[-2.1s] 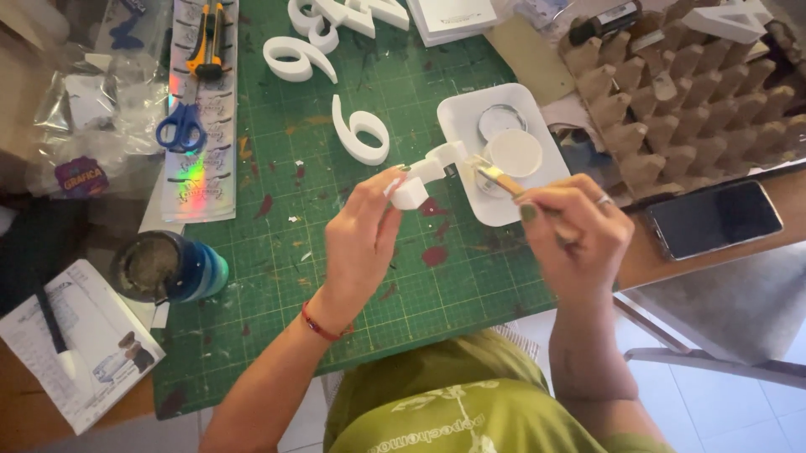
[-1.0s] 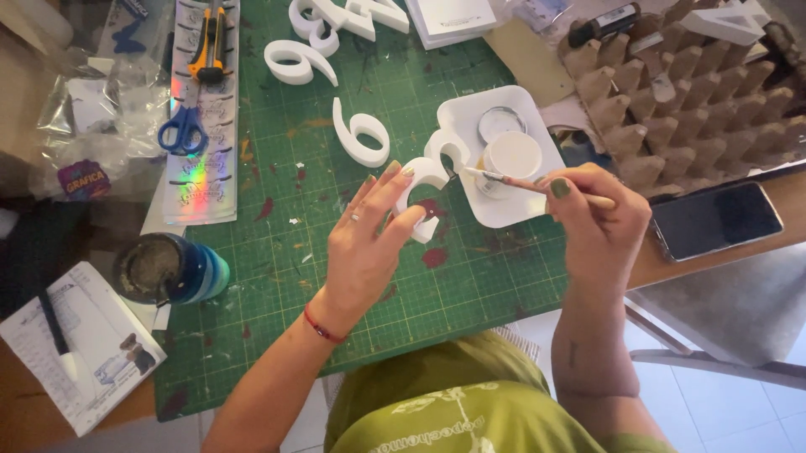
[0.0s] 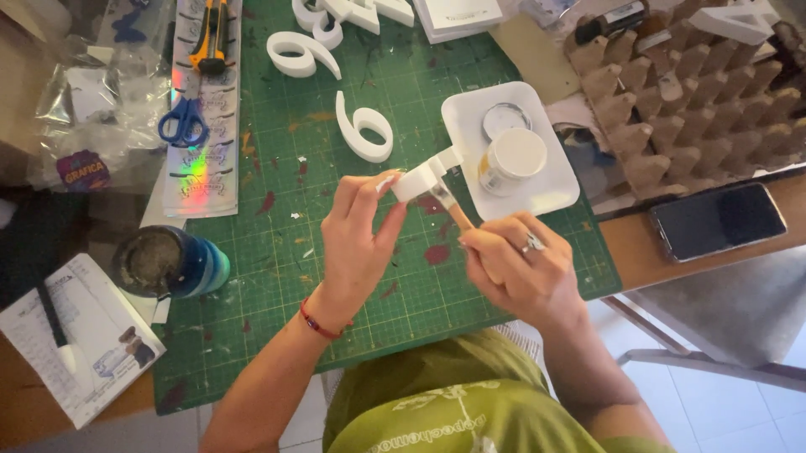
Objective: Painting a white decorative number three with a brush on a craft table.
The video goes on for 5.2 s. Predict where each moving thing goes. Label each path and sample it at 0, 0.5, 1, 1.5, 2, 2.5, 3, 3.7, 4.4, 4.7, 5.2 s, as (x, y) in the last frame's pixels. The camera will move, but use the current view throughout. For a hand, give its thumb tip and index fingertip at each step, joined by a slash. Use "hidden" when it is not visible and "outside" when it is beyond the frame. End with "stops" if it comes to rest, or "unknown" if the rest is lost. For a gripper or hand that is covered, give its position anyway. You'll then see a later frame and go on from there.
white decorative number three: (427, 174) (422, 172) (420, 173) (421, 173) (420, 171) (430, 171) (426, 169) (419, 150) (429, 165) (420, 161) (420, 155)
wooden-handled flat paintbrush: (463, 223) (464, 216) (461, 215) (462, 214) (460, 216) (468, 212) (475, 213) (461, 223) (494, 201) (488, 204) (501, 172)
left hand: (400, 200)/(394, 176) (402, 198)/(392, 178) (403, 196)/(391, 178) (402, 199)/(390, 178) (399, 198)/(387, 179) (401, 197)/(383, 183) (400, 198)/(380, 187) (401, 186)/(379, 175) (400, 194)/(384, 179) (398, 192)/(381, 180) (399, 185)/(382, 174)
right hand: (471, 236)/(466, 242) (474, 224)/(463, 226) (465, 220)/(458, 228) (468, 223)/(461, 224) (465, 218)/(460, 218) (473, 214)/(467, 214) (484, 219)/(480, 218) (461, 233)/(461, 228) (501, 205)/(494, 204) (493, 203)/(488, 207) (505, 188)/(505, 186)

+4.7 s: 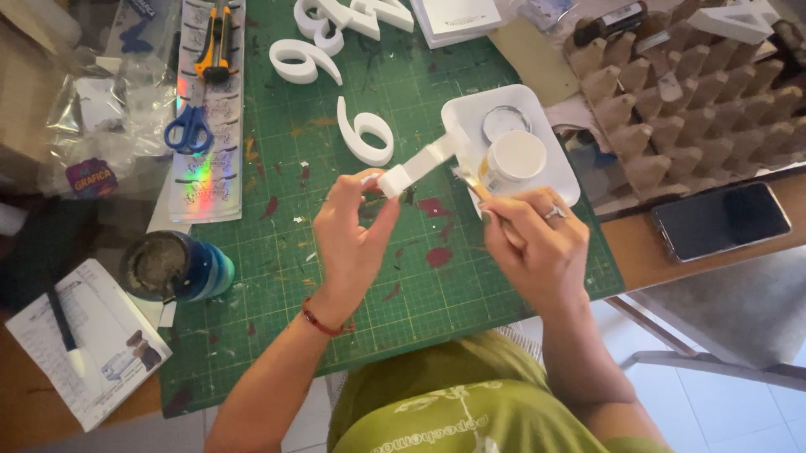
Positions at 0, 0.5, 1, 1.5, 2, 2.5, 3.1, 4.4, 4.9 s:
white decorative number three: (421, 164) (421, 157) (420, 159) (424, 161) (419, 155) (415, 153) (420, 154) (432, 158) (407, 145)
wooden-handled flat paintbrush: (489, 205) (501, 173) (515, 183) (526, 164) (543, 166) (509, 183) (480, 201) (501, 190) (507, 172)
left hand: (399, 194)/(383, 183) (401, 187)/(384, 177) (400, 192)/(384, 181) (404, 197)/(386, 184) (397, 190)/(382, 179) (391, 185)/(385, 182) (411, 191)/(390, 183) (420, 203)/(398, 193) (384, 183)/(378, 164)
right hand: (493, 204)/(488, 208) (505, 189)/(505, 187) (528, 187)/(522, 187) (547, 158)/(528, 162) (566, 158)/(551, 162) (523, 189)/(516, 189) (492, 211)/(486, 209) (515, 183)/(502, 189) (522, 186)/(518, 183)

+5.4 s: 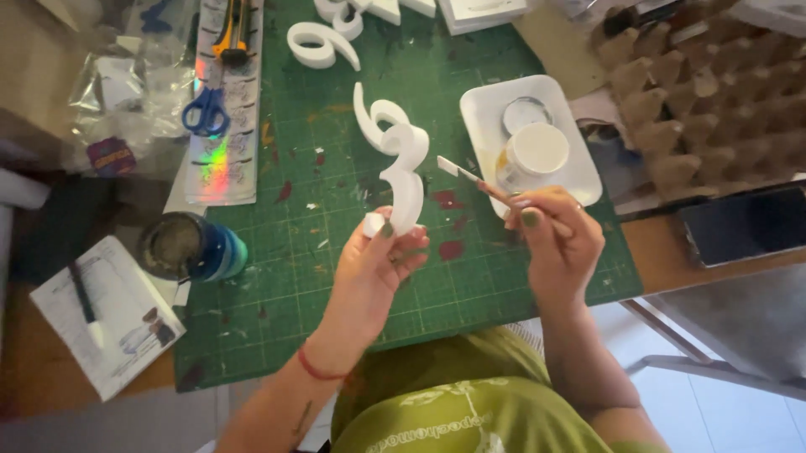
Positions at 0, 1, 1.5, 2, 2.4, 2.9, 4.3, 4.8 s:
white decorative number three: (403, 174) (393, 219) (395, 221) (403, 223) (400, 227) (401, 220) (448, 180) (443, 194)
wooden-handled flat paintbrush: (504, 198) (481, 218) (466, 219) (479, 224) (500, 229) (479, 249) (621, 165) (564, 216)
left hand: (388, 226)/(398, 216) (365, 257)/(399, 282) (372, 261)/(396, 292) (383, 273)/(405, 273) (383, 276)/(397, 279) (382, 271)/(409, 259) (427, 226)/(447, 213) (421, 242)/(439, 222)
right hand: (524, 208)/(515, 209) (495, 220)/(489, 224) (480, 229)/(476, 232) (501, 237)/(494, 237) (521, 245)/(514, 241) (505, 258)/(502, 266) (656, 165)/(648, 168) (609, 213)/(593, 223)

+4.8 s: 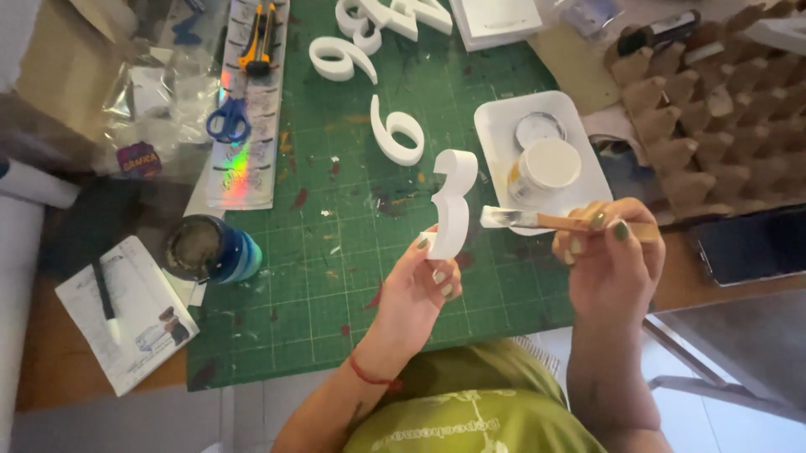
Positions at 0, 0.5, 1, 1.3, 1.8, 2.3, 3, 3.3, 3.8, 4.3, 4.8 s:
white decorative number three: (451, 201) (437, 212) (443, 221) (440, 219) (403, 209) stops
wooden-handled flat paintbrush: (569, 225) (544, 236) (531, 232) (534, 227) (521, 217) stops
left hand: (428, 247)/(446, 228) (417, 252)/(439, 233) (422, 260)/(439, 242) (420, 259)/(438, 242) (396, 255)/(409, 228) stops
right hand: (614, 223)/(597, 232) (578, 234)/(566, 238) (556, 228)/(545, 234) (564, 221)/(554, 228) (557, 210)/(548, 220) (553, 210)/(546, 218) stops

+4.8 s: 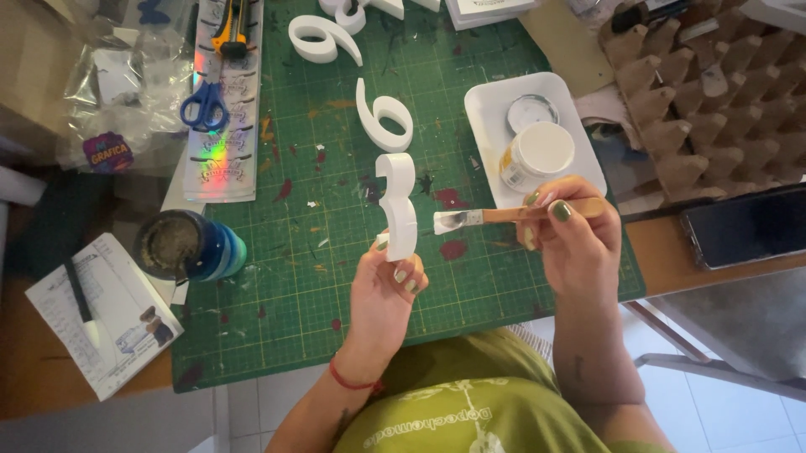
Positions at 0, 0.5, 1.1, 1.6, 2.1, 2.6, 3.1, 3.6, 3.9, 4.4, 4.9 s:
white decorative number three: (398, 204) (405, 198) (401, 198) (400, 198) (401, 198) (402, 199) (402, 199) (402, 199) (402, 198) (406, 195) (417, 198)
wooden-handled flat paintbrush: (520, 214) (494, 232) (502, 224) (502, 224) (502, 224) (502, 223) (502, 223) (502, 224) (505, 225) (503, 237) (498, 220)
left hand: (388, 251)/(407, 224) (395, 248)/(411, 241) (392, 246)/(397, 255) (391, 245)/(395, 257) (389, 247)/(396, 255) (390, 248)/(398, 256) (390, 248)/(396, 258) (390, 247)/(397, 259) (389, 244)/(396, 261) (388, 240)/(398, 266) (396, 245)/(413, 252)
right hand: (556, 205)/(546, 209) (511, 229)/(508, 237) (530, 224)/(523, 230) (532, 225)/(524, 228) (530, 224)/(520, 226) (529, 225)/(519, 224) (530, 224)/(520, 224) (533, 227)/(522, 227) (538, 226)/(526, 228) (526, 242)/(521, 249) (513, 221)/(512, 228)

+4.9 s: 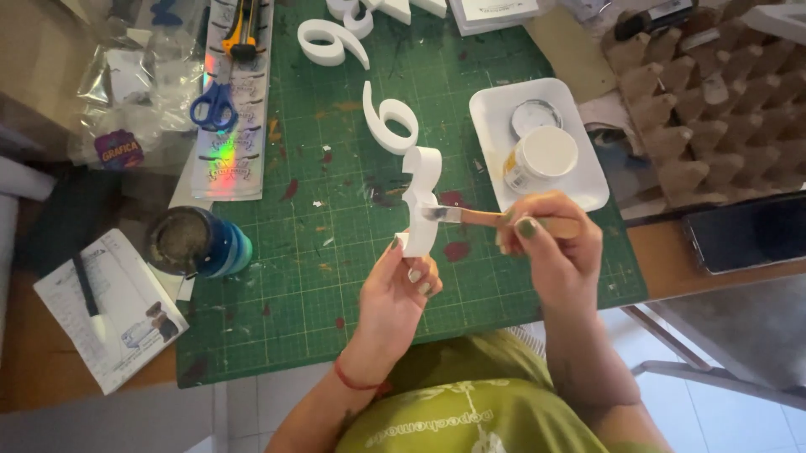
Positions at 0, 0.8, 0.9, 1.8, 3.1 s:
white decorative number three: (421, 199) (423, 193) (419, 191) (399, 188) (388, 182)
wooden-handled flat paintbrush: (500, 220) (528, 220) (539, 217) (521, 231) (495, 247)
left hand: (400, 245)/(416, 252) (410, 249)/(433, 231) (412, 251)/(432, 238) (415, 242)/(427, 223) (410, 228)/(422, 216)
right hand: (516, 220)/(514, 228) (557, 218)/(550, 225) (571, 214)/(564, 219) (550, 252)/(525, 245) (508, 267)/(497, 254)

